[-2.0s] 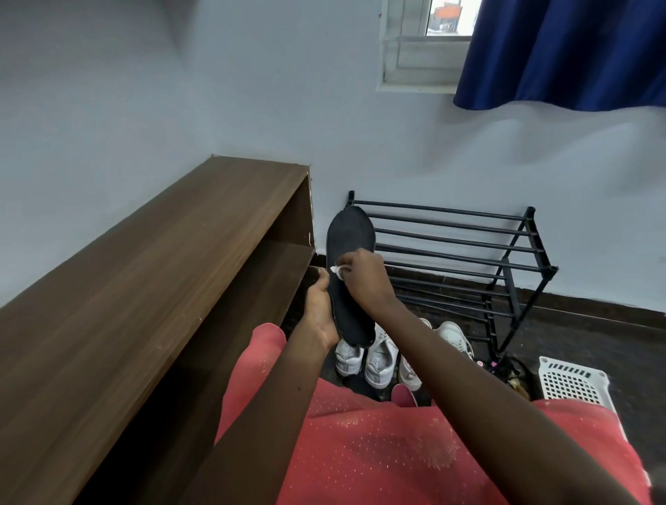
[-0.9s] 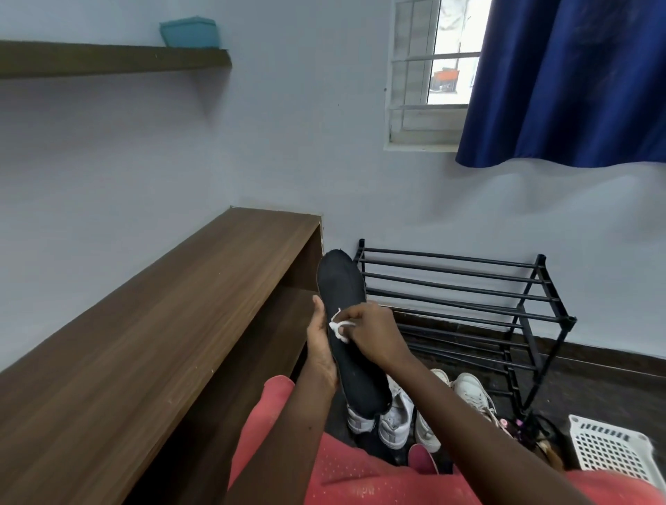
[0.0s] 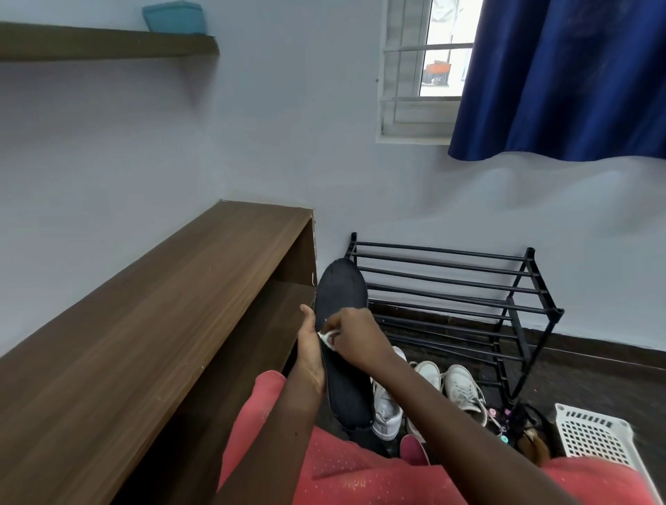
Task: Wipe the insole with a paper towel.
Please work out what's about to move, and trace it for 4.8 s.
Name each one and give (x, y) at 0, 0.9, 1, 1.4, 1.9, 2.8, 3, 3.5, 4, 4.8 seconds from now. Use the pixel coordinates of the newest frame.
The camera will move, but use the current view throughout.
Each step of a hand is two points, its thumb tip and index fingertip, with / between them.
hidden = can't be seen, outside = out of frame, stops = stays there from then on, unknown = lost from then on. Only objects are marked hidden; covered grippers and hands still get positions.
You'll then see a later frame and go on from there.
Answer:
black insole: (346, 342) (358, 374) (355, 377) (358, 381) (357, 376) (357, 367) (348, 363) (354, 374) stops
crumpled white paper towel: (328, 338) (333, 331) (332, 332) (351, 301) (340, 315) (345, 282) (333, 335) (339, 291) (334, 305) (338, 298)
left hand: (307, 302)/(346, 311) (317, 300)/(352, 312) (317, 300)/(352, 314) (332, 304)/(366, 315) (331, 299)/(362, 313) (334, 290)/(367, 302) (311, 286)/(345, 302) (318, 295)/(363, 307) (322, 298)/(358, 309) (326, 284)/(359, 303)
right hand: (339, 327)/(322, 326) (343, 323)/(330, 319) (341, 324)/(330, 320) (358, 299)/(349, 293) (347, 309)/(338, 304) (350, 280)/(346, 281) (338, 330)/(329, 330) (348, 288)/(340, 284) (339, 302)/(330, 298) (345, 300)/(337, 298)

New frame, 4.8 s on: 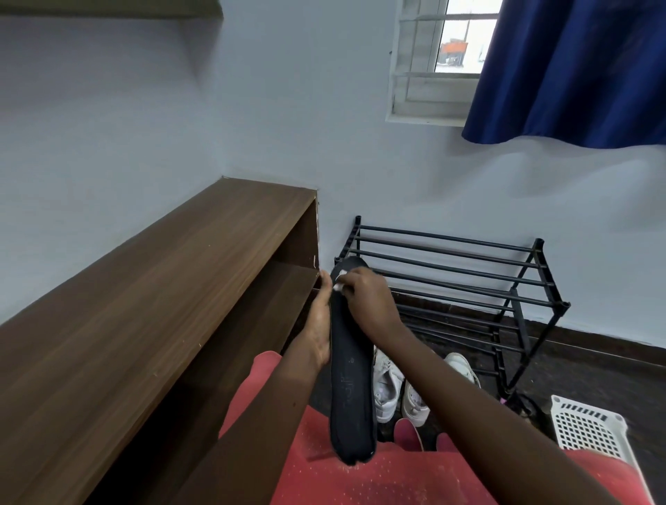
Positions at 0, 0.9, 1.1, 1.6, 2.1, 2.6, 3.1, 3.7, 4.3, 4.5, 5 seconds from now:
black insole: (352, 357) (354, 361) (347, 354) (357, 358) (346, 353) (352, 355) (350, 362) (346, 353) (349, 342) (352, 353) (353, 366)
crumpled white paper towel: (339, 282) (350, 264) (333, 305) (354, 256) (336, 322) (338, 277) (347, 270) (338, 322) (355, 309) (357, 290) (342, 267)
left hand: (327, 267)/(360, 288) (313, 275)/(366, 288) (308, 265)/(344, 289) (333, 269)/(373, 286) (307, 263)/(350, 283) (332, 278)/(366, 289) (340, 272)/(371, 287) (320, 262)/(344, 286) (315, 265)/(355, 280) (320, 270)/(361, 286) (318, 266)/(362, 279)
right hand: (346, 284)/(338, 281) (363, 278)/(349, 273) (349, 317)/(331, 306) (370, 259)/(369, 229) (343, 317)/(332, 312) (347, 274)/(340, 267) (354, 265)/(347, 264) (342, 312)/(336, 308) (368, 293)/(360, 296) (369, 281)/(363, 286) (345, 269)/(337, 265)

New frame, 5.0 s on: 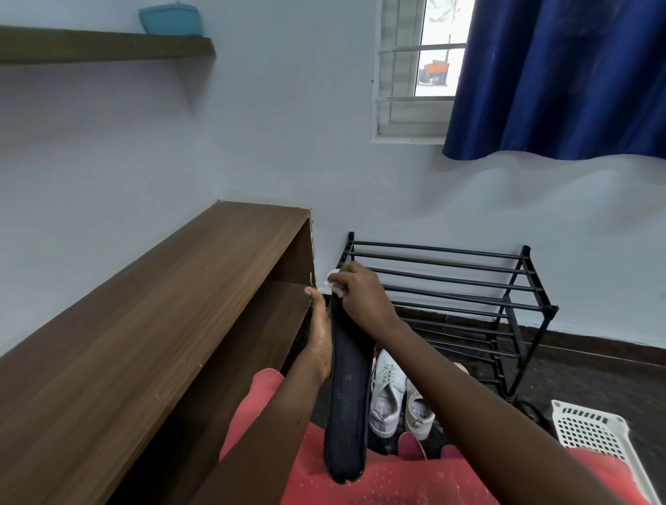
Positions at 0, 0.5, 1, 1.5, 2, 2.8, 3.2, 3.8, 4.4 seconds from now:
black insole: (350, 377) (343, 373) (346, 369) (350, 366) (354, 368) (352, 359) (332, 353) (338, 334) (336, 332)
crumpled white paper towel: (335, 282) (331, 292) (356, 272) (333, 300) (341, 274) (335, 283) (316, 331) (326, 279) (321, 305)
left hand: (312, 282)/(355, 293) (312, 285)/(340, 292) (301, 282)/(354, 292) (299, 284)/(349, 292) (322, 288)/(359, 295) (326, 290)/(359, 297) (307, 289)/(339, 301) (315, 281)/(351, 284) (313, 281)/(349, 292)
right hand: (338, 284)/(330, 280) (341, 297)/(322, 295) (378, 288)/(368, 283) (346, 293)/(334, 294) (363, 264)/(351, 261) (352, 288)/(344, 298) (333, 323)/(315, 323) (337, 278)/(333, 261) (331, 300)/(330, 286)

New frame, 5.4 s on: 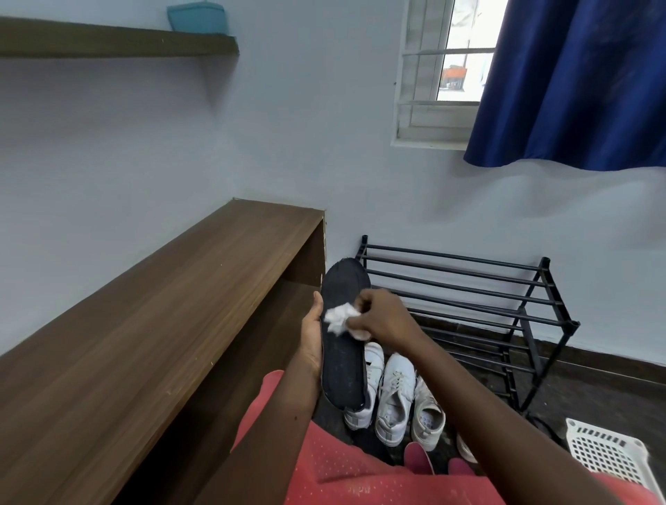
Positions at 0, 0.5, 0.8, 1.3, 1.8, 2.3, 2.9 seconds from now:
black insole: (344, 335) (346, 327) (343, 327) (351, 332) (347, 316) (347, 310) (325, 325)
crumpled white paper towel: (342, 319) (334, 314) (342, 310) (355, 303) (336, 336) (328, 304) (323, 373)
left hand: (323, 292)/(362, 305) (323, 292)/(352, 303) (316, 297)/(352, 306) (324, 295)/(361, 301) (324, 288)/(360, 301) (320, 281)/(357, 294) (306, 298)/(334, 302)
right hand: (349, 321)/(353, 314) (344, 343)/(335, 306) unknown

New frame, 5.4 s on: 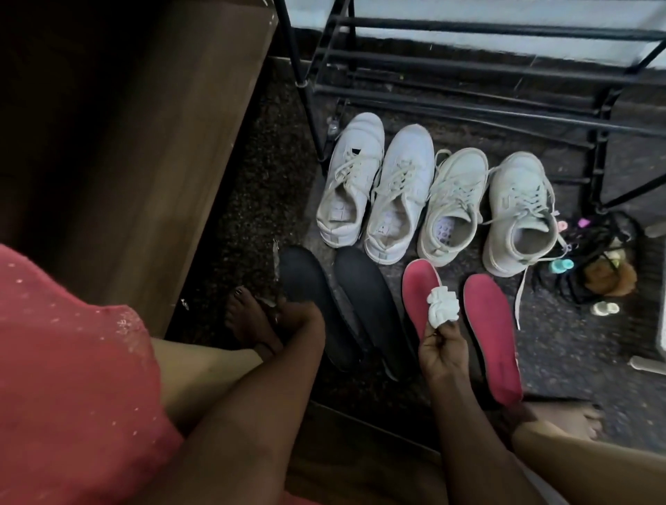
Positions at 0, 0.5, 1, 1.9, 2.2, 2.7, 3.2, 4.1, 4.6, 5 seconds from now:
black insole: (316, 302) outside stops
black insole: (375, 309) (371, 318) (366, 331) hidden hidden hidden hidden hidden hidden hidden

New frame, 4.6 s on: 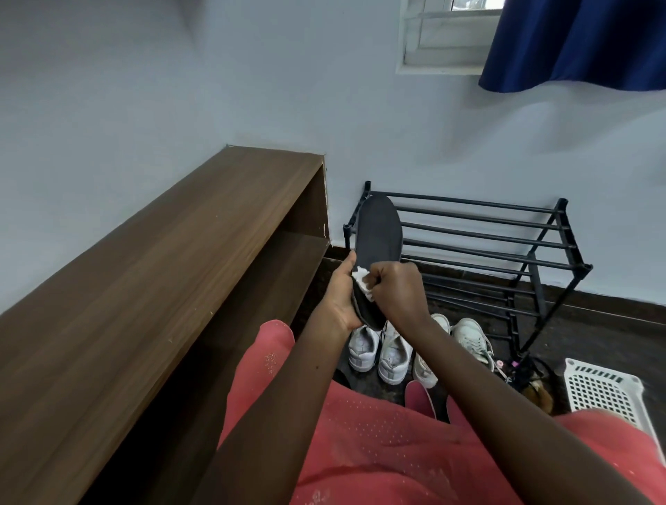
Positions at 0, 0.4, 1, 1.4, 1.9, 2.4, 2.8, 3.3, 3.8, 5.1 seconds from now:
black insole: (377, 259) (367, 249) (370, 243) (365, 241) (374, 243) (375, 249) (360, 240) (356, 231) (356, 242) (344, 255)
crumpled white paper towel: (362, 281) (358, 284) (354, 281) (362, 268) (354, 256) (350, 259) (341, 267) (345, 264) (359, 252) (355, 294)
left hand: (357, 252)/(390, 264) (346, 244)/(379, 254) (349, 242)/(382, 250) (345, 238)/(380, 247) (352, 244)/(385, 252) (334, 246)/(381, 253) (327, 237)/(370, 248) (334, 228)/(376, 243) (333, 236)/(372, 246) (320, 246)/(361, 254)
right hand: (380, 290)/(372, 294) (376, 293)/(373, 296) (373, 291)/(366, 293) (378, 282)/(381, 284) (371, 267)/(365, 274) (367, 268)/(362, 273) (360, 274)/(347, 282) (361, 267)/(348, 271) (375, 247)/(369, 246) (376, 291)/(362, 293)

